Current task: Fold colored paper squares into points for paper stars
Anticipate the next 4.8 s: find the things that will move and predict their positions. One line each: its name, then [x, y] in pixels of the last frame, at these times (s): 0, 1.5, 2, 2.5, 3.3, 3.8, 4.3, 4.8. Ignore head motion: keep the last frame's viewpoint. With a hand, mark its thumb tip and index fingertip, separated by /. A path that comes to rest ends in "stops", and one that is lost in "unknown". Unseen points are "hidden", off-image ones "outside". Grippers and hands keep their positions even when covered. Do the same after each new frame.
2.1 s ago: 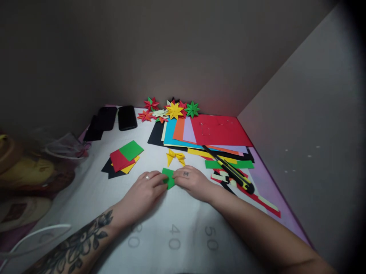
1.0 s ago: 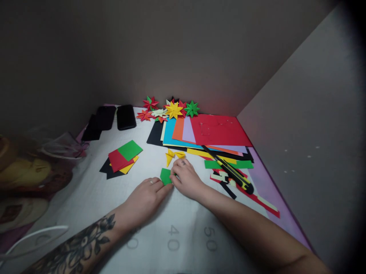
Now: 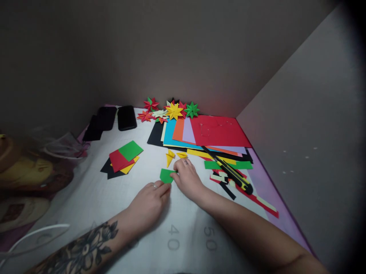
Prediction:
left hand: [164, 196]/[170, 194] [161, 182]/[165, 183] [162, 182]/[165, 184] [156, 193]/[167, 191] [156, 197]/[165, 195] [160, 197]/[164, 198] [161, 197]/[165, 199] [159, 215]/[165, 213]
right hand: [173, 172]/[174, 171] [177, 185]/[166, 186] [173, 185]/[164, 177] [173, 185]/[171, 189] [169, 176]/[170, 179] [169, 177]/[169, 179] [169, 177]/[169, 178] [175, 170]/[174, 170]

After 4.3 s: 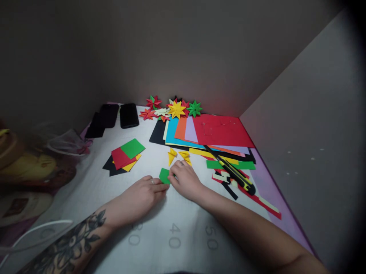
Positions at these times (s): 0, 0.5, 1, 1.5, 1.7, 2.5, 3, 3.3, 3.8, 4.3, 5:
left hand: [163, 195]/[166, 198] [160, 213]/[166, 211] [149, 193]/[164, 182] [161, 179]/[164, 180] [164, 179]/[165, 180] [165, 179]/[163, 182] [164, 178]/[163, 180] [164, 177]/[163, 180] [164, 181]/[164, 184] [165, 180]/[164, 181] [165, 178]/[164, 181]
right hand: [170, 176]/[171, 177] [176, 168]/[175, 168] [180, 187]/[168, 185] [177, 188]/[167, 189] [175, 191]/[166, 190] [176, 191]/[168, 193] [175, 191]/[166, 193] [175, 192]/[167, 193] [176, 191]/[167, 192] [176, 191]/[166, 193] [174, 193]/[166, 193]

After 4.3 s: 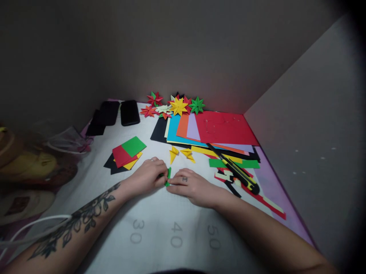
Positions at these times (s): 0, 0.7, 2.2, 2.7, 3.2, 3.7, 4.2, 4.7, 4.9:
yellow folded paper point: [188, 154] [188, 154] [188, 154] [188, 154] [185, 153] [181, 157] [182, 149] [183, 154] [183, 154]
right hand: [178, 189]/[167, 191] [175, 191]/[168, 192] [179, 192]/[170, 198] [176, 193]/[169, 197] [195, 159]/[184, 150] [190, 169]/[180, 160] [177, 170]/[180, 154] [175, 179]/[169, 165] [172, 179]/[166, 166]

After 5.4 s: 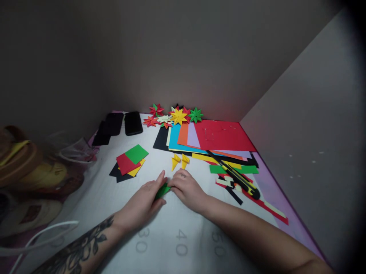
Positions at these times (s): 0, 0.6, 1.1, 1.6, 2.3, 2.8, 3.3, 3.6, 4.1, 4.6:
green folded paper piece: [164, 191] [168, 190] [168, 190] [165, 193] [172, 195] [170, 193] [171, 199] [172, 191] stops
left hand: [162, 200]/[165, 171] [163, 190]/[164, 187] [165, 190]/[165, 189] [163, 187]/[162, 180] [167, 190]/[162, 181] [166, 194]/[164, 191] [164, 194]/[162, 186] [163, 190]/[163, 188] [163, 190]/[164, 186] [164, 195]/[164, 193]
right hand: [172, 185]/[169, 188] [171, 189]/[170, 187] [176, 190]/[170, 194] [171, 201]/[165, 202] [168, 197]/[166, 193] [173, 192]/[171, 195] [174, 191]/[176, 186] [173, 190]/[173, 185] [170, 198]/[169, 186] [176, 193]/[168, 188]

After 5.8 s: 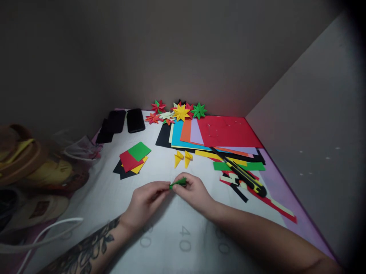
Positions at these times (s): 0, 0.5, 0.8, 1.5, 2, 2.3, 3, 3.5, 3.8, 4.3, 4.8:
green folded paper piece: [179, 183] [178, 186] [178, 188] [182, 186] [169, 171] [177, 174] [178, 182] [178, 180] [178, 179] [179, 175] [177, 188]
left hand: [166, 193]/[170, 189] [166, 189]/[168, 190] [167, 189]/[167, 190] [169, 191]/[167, 189] [163, 179]/[157, 178] [177, 189]/[169, 189] [173, 182]/[172, 183] [170, 181]/[176, 178] [173, 185]/[176, 179] [174, 182]/[168, 186] [176, 185]/[174, 177]
right hand: [174, 186]/[175, 186] [173, 190]/[173, 183] [173, 190]/[173, 185] [174, 189]/[177, 178] [180, 176]/[184, 166] [176, 179]/[180, 183] [184, 176]/[185, 173] [184, 180]/[178, 180] [182, 180]/[180, 180] [182, 179]/[185, 179] [180, 183]/[184, 179]

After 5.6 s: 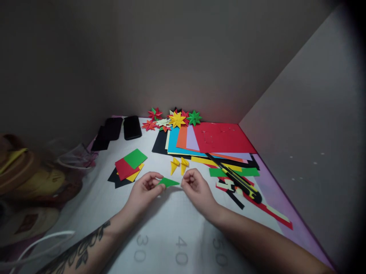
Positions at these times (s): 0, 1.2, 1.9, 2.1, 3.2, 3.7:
green folded paper piece: [168, 183] [174, 185] [173, 190] [173, 191] [172, 197] [170, 193]
left hand: [165, 186]/[162, 179] [166, 186]/[166, 190] [169, 192]/[172, 189] [170, 192]/[171, 191] [172, 193]/[172, 197] [168, 188]/[167, 193]
right hand: [182, 184]/[184, 181] [181, 175]/[176, 183] [177, 187]/[176, 188] [178, 188]/[175, 191] [177, 194]/[174, 197] [176, 194]/[173, 196]

